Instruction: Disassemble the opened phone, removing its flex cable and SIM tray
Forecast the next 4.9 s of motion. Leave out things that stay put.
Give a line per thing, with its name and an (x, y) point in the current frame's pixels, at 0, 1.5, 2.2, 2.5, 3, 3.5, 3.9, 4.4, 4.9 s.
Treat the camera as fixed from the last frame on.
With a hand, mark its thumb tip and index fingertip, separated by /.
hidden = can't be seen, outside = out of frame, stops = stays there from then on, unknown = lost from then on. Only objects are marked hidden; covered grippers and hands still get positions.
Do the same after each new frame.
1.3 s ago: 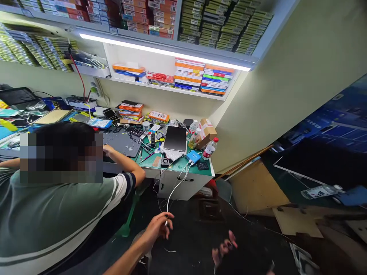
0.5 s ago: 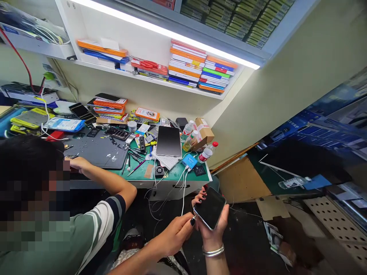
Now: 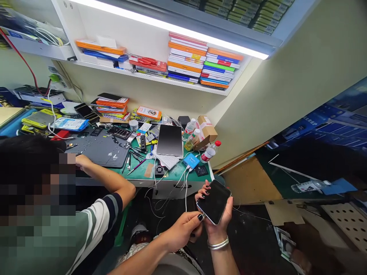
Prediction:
opened Huawei phone: (214, 202) (229, 200) (227, 204) (231, 206) (240, 213) (241, 215) (211, 194) (208, 208) (210, 202)
white charging cable: (186, 199) (190, 205) (190, 188) (194, 184) (199, 185) (199, 188) hidden hidden hidden
left hand: (203, 215)/(205, 229) (216, 217)/(221, 231) (224, 211)/(223, 200) (230, 208)/(233, 207) (236, 216)/(241, 215) (236, 232)/(228, 208) (195, 177)/(219, 189) (191, 175)/(219, 186) (189, 177)/(224, 180)
right hand: (231, 192)/(214, 183) (249, 194)/(225, 181) (234, 189)/(220, 185) (233, 196)/(220, 187) (238, 200)/(224, 192) (265, 198)/(238, 201) (203, 194)/(214, 196) (239, 246)/(223, 246) (224, 250)/(220, 256)

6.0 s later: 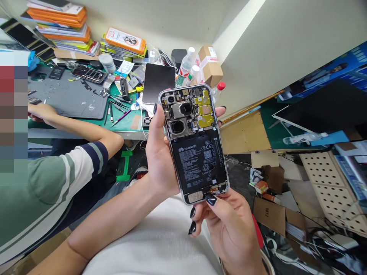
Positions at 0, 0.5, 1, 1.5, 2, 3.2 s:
opened Huawei phone: (194, 144) (195, 146) (200, 155) (198, 156) (200, 163) (210, 175)
left hand: (155, 106)/(213, 104) (160, 107)/(216, 105) (176, 115)/(222, 120) (176, 116)/(219, 121) (186, 122)/(226, 131) (194, 150)/(221, 157)
right hand: (206, 196)/(204, 200) (206, 195)/(203, 202) (209, 197)/(201, 204) (209, 199)/(199, 208) (203, 203)/(200, 226) (220, 185)/(216, 209)

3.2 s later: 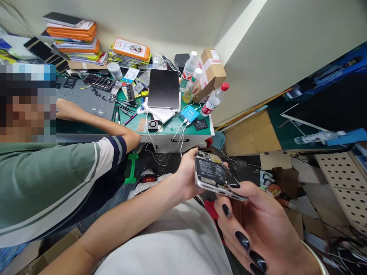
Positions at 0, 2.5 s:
opened Huawei phone: (217, 175) (258, 181)
left hand: (200, 151)/(227, 157) (215, 206)/(215, 184)
right hand: (227, 184)/(224, 207) (248, 179)/(239, 169)

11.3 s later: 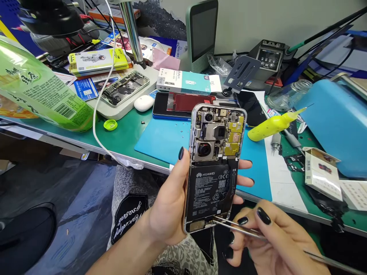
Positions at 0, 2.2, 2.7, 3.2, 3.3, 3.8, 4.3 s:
opened Huawei phone: (213, 168) (199, 171) (202, 173) (200, 175) (201, 176) (197, 175) (197, 173)
metal tweezers: (252, 234) (347, 197) (283, 222) (256, 214) (254, 215) (239, 218) (224, 216)
small black and silver speaker module: (197, 225) (288, 186) (286, 175) stops
left hand: (189, 144)/(245, 157) (173, 145)/(212, 138) (175, 145)/(220, 142) (175, 147)/(219, 145) (176, 147)/(221, 147) (171, 148)/(209, 150) (179, 143)/(204, 149)
right hand: (251, 209)/(249, 223) (294, 186)/(299, 186) (247, 206)/(232, 234) (217, 197)/(219, 220) (219, 199)/(219, 220) (218, 206)/(211, 221) (210, 202)/(203, 214)

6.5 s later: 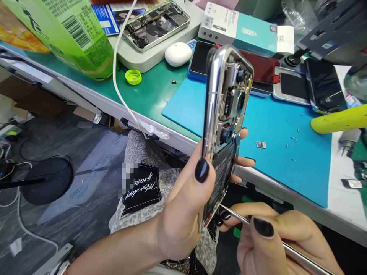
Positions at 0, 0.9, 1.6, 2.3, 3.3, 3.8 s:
opened Huawei phone: (225, 137) (239, 125) (218, 128) (209, 152) stops
metal tweezers: hidden (263, 240) (277, 241) (259, 246) (252, 244) hidden
left hand: (218, 143)/(242, 128) (229, 164)/(237, 137) (217, 146)/(219, 134) (190, 133)/(232, 131) (188, 132)/(237, 138) (185, 133)/(235, 134)

